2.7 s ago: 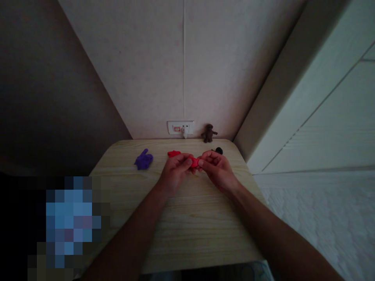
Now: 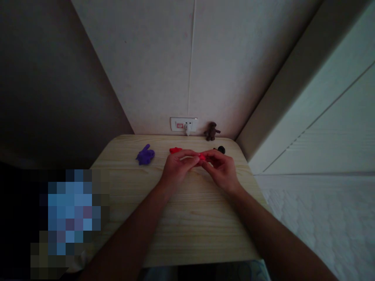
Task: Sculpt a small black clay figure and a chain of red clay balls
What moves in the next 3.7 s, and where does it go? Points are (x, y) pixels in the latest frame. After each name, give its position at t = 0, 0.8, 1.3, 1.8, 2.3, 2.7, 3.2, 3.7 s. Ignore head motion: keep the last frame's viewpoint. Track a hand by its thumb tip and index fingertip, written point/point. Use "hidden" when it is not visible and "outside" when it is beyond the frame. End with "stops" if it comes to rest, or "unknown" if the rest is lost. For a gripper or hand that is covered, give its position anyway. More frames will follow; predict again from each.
red clay ball: (202, 158) (199, 162) (200, 156) (201, 159) (201, 162) (201, 161) (201, 162) (193, 163)
left hand: (202, 157)/(199, 156) (201, 158)/(200, 158) (202, 158)/(199, 155) (202, 159)/(197, 154) (204, 160)/(199, 154) (202, 160)/(194, 151) (203, 157)/(198, 152) (194, 142)/(201, 148)
right hand: (198, 162)/(200, 157) (200, 162)/(201, 160) (200, 161)/(200, 153) (199, 163)/(198, 157) (200, 160)/(199, 160) (198, 165)/(196, 158) (199, 164)/(200, 170) (193, 167)/(186, 157)

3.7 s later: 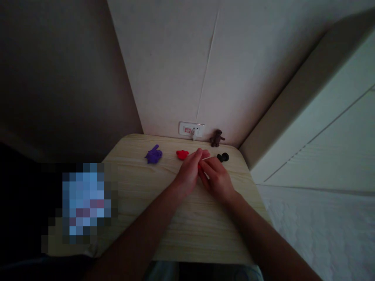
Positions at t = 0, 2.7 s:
red clay ball: (200, 165) (239, 126)
left hand: (202, 146)/(207, 152) (241, 102)/(261, 113)
right hand: (200, 169)/(193, 159) (271, 116)/(260, 58)

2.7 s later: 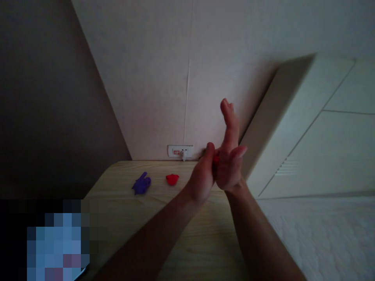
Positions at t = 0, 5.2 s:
left hand: (215, 136)/(237, 142) (239, 148)/(248, 150)
right hand: (237, 157)/(222, 104) (243, 165)/(207, 107)

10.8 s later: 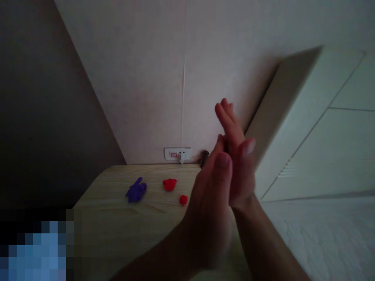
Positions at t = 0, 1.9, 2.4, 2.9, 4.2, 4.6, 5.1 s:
red clay ball: hidden hidden hidden hidden (204, 140) (217, 134) (205, 146)

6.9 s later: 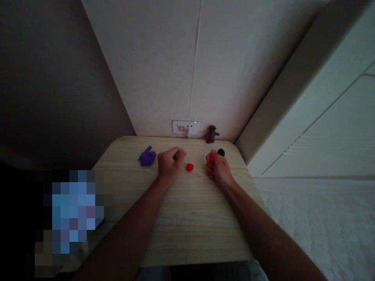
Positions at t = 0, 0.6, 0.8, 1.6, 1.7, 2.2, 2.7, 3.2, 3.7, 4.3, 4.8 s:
red clay ball: (211, 158) (201, 160) (203, 158) (208, 163) (205, 163) (210, 162) (206, 163) (207, 164) (207, 164) (206, 164) hidden
right hand: (210, 148)/(209, 161) (202, 156)/(199, 155) (201, 159)/(201, 152) (206, 156)/(205, 158) (203, 155)/(202, 160) (208, 151)/(208, 163) (205, 154)/(202, 158) (201, 156)/(201, 162) (209, 150)/(215, 166) (206, 152)/(205, 158) (210, 149)/(215, 167)

